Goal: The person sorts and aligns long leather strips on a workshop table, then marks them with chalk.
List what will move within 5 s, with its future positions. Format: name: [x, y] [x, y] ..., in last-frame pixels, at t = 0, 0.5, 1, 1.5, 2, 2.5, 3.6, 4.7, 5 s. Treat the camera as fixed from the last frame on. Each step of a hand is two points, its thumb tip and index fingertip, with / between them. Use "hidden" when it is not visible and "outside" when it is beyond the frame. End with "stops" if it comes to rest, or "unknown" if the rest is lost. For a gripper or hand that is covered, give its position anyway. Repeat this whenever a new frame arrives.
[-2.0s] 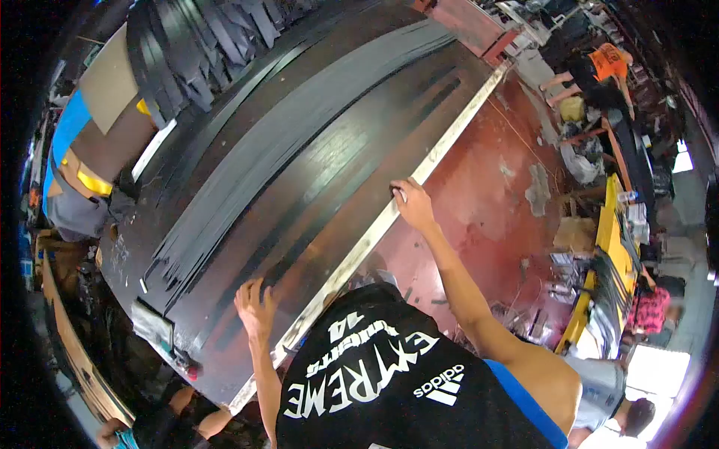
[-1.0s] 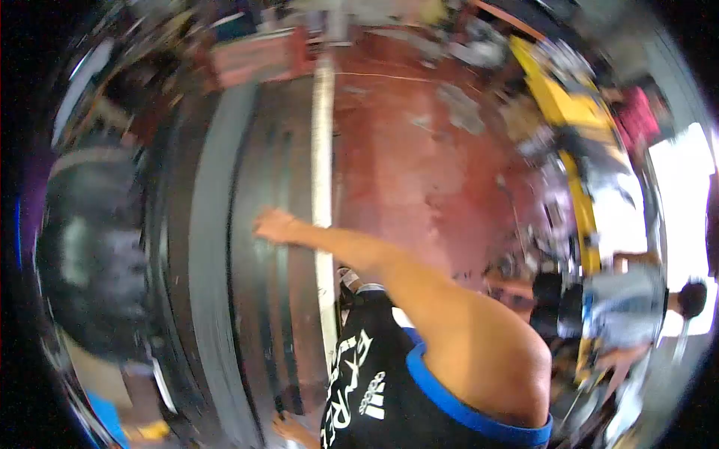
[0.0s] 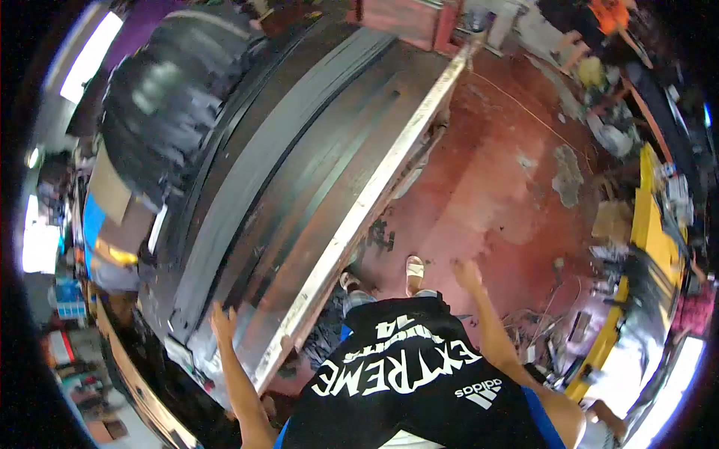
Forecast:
black leather template strip marked L: [318, 198] [318, 198] [310, 210] [297, 229] [291, 238] [296, 198] [303, 158] [318, 148] hidden
black leather template strip marked XL: [299, 189] [299, 189] [299, 189] [299, 189] [299, 189] [299, 189] [296, 154] [311, 140] hidden
left hand: [230, 308]/[220, 303] [235, 307]/[226, 303] [233, 307]/[226, 302] [240, 314]/[230, 304] [246, 328]/[234, 320] [240, 313]/[231, 307] [252, 257]/[243, 254] [264, 244]/[254, 239] [373, 186]/[368, 185]
right hand: [451, 264]/[453, 263] [360, 152]/[359, 146] [338, 170]/[328, 159] [344, 163]/[337, 155] [346, 157]/[339, 149] [344, 144]/[337, 135] [368, 95]/[361, 88] [418, 165]/[419, 158] [470, 295]/[472, 292]

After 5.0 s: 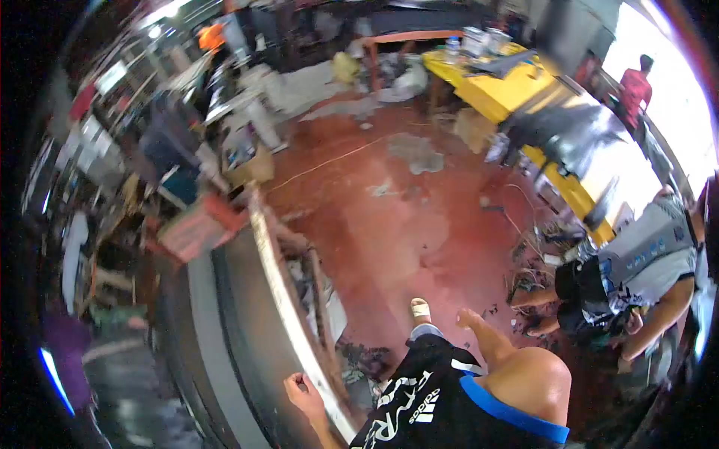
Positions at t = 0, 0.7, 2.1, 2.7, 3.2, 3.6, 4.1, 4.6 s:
bundle of black leather strips: hidden [611, 183] [617, 169] [618, 170] [620, 165] [618, 163] [619, 162] [617, 152]
left hand: [305, 376]/[302, 377] [480, 201]/[480, 198] [591, 206]/[583, 205] [588, 210]/[581, 211] [598, 198]/[584, 194] [593, 196]/[582, 192] [591, 185]/[583, 183] [592, 176]/[587, 174]
right hand: [454, 323]/[454, 318] [518, 257]/[517, 259] [601, 209]/[601, 215] [595, 210]/[594, 216] [593, 203]/[595, 204] [590, 200]/[587, 204] [597, 189]/[593, 191] [597, 185]/[585, 184]

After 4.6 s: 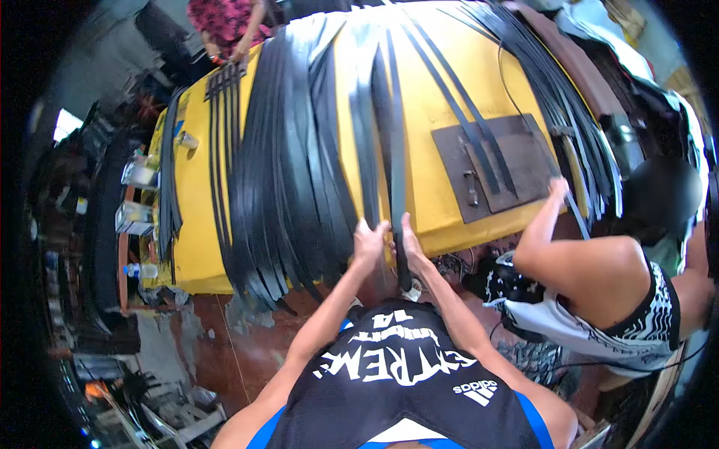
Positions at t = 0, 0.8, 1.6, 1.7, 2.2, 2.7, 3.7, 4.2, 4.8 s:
bundle of black leather strips: [377, 140] [366, 136] [363, 143] [360, 149] [328, 220] [331, 329] hidden hidden hidden
left hand: [387, 221]/[377, 225] [403, 226]/[384, 223] [426, 272]/[405, 250] [427, 280]/[407, 253] [373, 321]/[381, 305] [398, 434]/[413, 429] outside outside outside
right hand: [405, 214]/[388, 233] [396, 209]/[390, 225] [390, 229]/[408, 227] [391, 236]/[408, 234] [402, 317]/[417, 311] outside outside unknown

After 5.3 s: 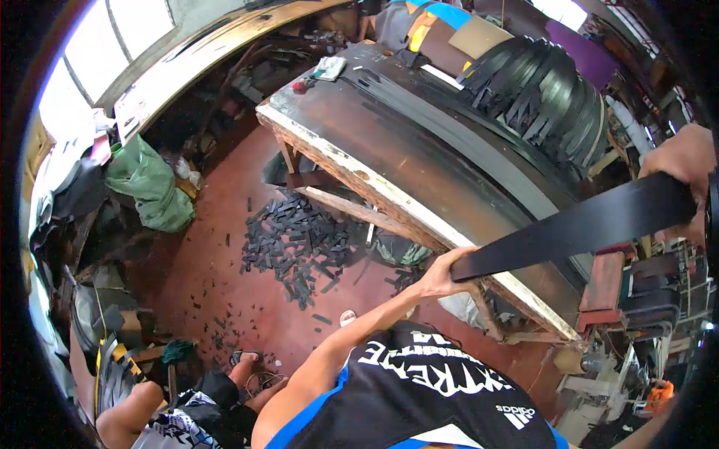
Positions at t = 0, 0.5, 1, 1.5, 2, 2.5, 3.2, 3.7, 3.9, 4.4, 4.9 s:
bundle of black leather strips: [573, 230] [549, 244] [533, 255] [452, 188] [423, 186] [466, 220] [493, 239] [521, 254] [525, 254] [524, 254] [520, 249]
left hand: [477, 288]/[480, 254] [442, 294]/[443, 278] [364, 311]/[364, 302] [277, 142]/[288, 128] [332, 135]/[344, 130] [410, 194]/[423, 168] [446, 200]/[447, 180] [491, 239]/[503, 220] [509, 253]/[520, 236] [512, 260]/[525, 245] [511, 262]/[524, 248]
right hand: [666, 236]/[648, 209] [654, 242]/[640, 211] [661, 226]/[645, 196] [583, 260]/[584, 239] [531, 275]/[531, 259] [520, 280]/[530, 266] [522, 270]/[533, 255] [550, 293]/[565, 281] stops

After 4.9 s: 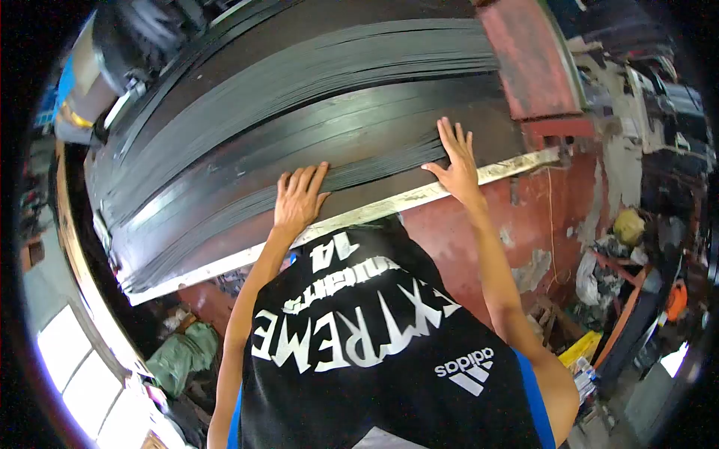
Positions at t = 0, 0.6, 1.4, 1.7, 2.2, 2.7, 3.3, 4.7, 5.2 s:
black leather template strip marked L: [298, 145] [298, 145] [298, 145] [234, 175] [233, 168] [227, 172] [183, 90] [271, 61] [271, 61]
black leather template strip marked XL: [292, 127] [292, 127] [292, 127] [292, 127] [230, 155] [226, 168] [181, 80] [266, 49] [266, 49]
bundle of black leather strips: [315, 183] [237, 213] [230, 216] [230, 216] [230, 216] [230, 216] [230, 216] [190, 197] [199, 175]
left hand: [327, 195]/[323, 163] [301, 203]/[289, 172] [176, 215]/[170, 204] [176, 216]/[171, 207] [167, 211]/[161, 205] [162, 218]/[154, 211] [114, 164]/[108, 159] [150, 239]/[139, 225] [147, 223]/[136, 209]
right hand: [425, 166]/[441, 122] [364, 174]/[360, 149] [355, 161]/[357, 136] [361, 136]/[356, 120] [355, 125]/[351, 98] [373, 129]/[378, 110] [312, 11]/outside [382, 129]/[378, 101] [373, 108]/[371, 82]

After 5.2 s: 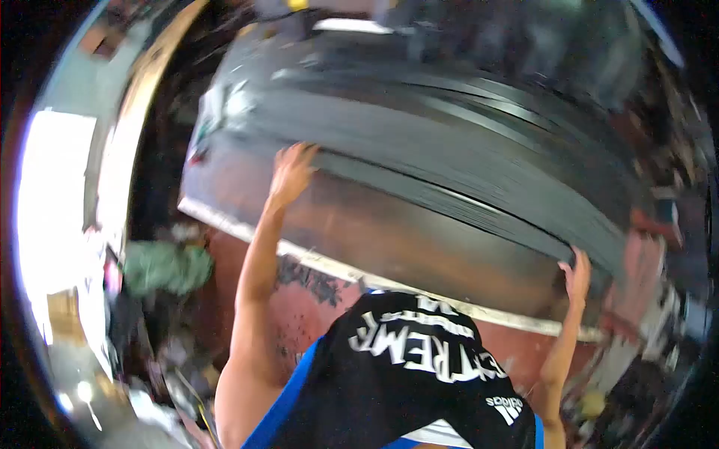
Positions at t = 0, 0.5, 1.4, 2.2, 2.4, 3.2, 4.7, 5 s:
black leather template strip marked L: [433, 118] [433, 118] [433, 118] [433, 118] [433, 118] [433, 118] [433, 118] [482, 107]
bundle of black leather strips: [433, 199] [517, 229] [552, 238] [545, 236] [533, 234] [460, 198] [438, 203] [438, 203]
left hand: [312, 169]/[314, 146] [468, 225]/[481, 205] [552, 258]/[562, 240] [555, 260]/[576, 257] [558, 260]/[579, 258] [473, 222]/[482, 198] [372, 87]/[377, 75] [366, 77]/[369, 71]
right hand: [563, 264]/[574, 247] [573, 276]/[593, 268] [590, 281]/[612, 290] [594, 281]/[612, 288] [593, 277]/[612, 283] [542, 260]/[565, 240] [554, 149]/[556, 139] [559, 154]/[565, 154]

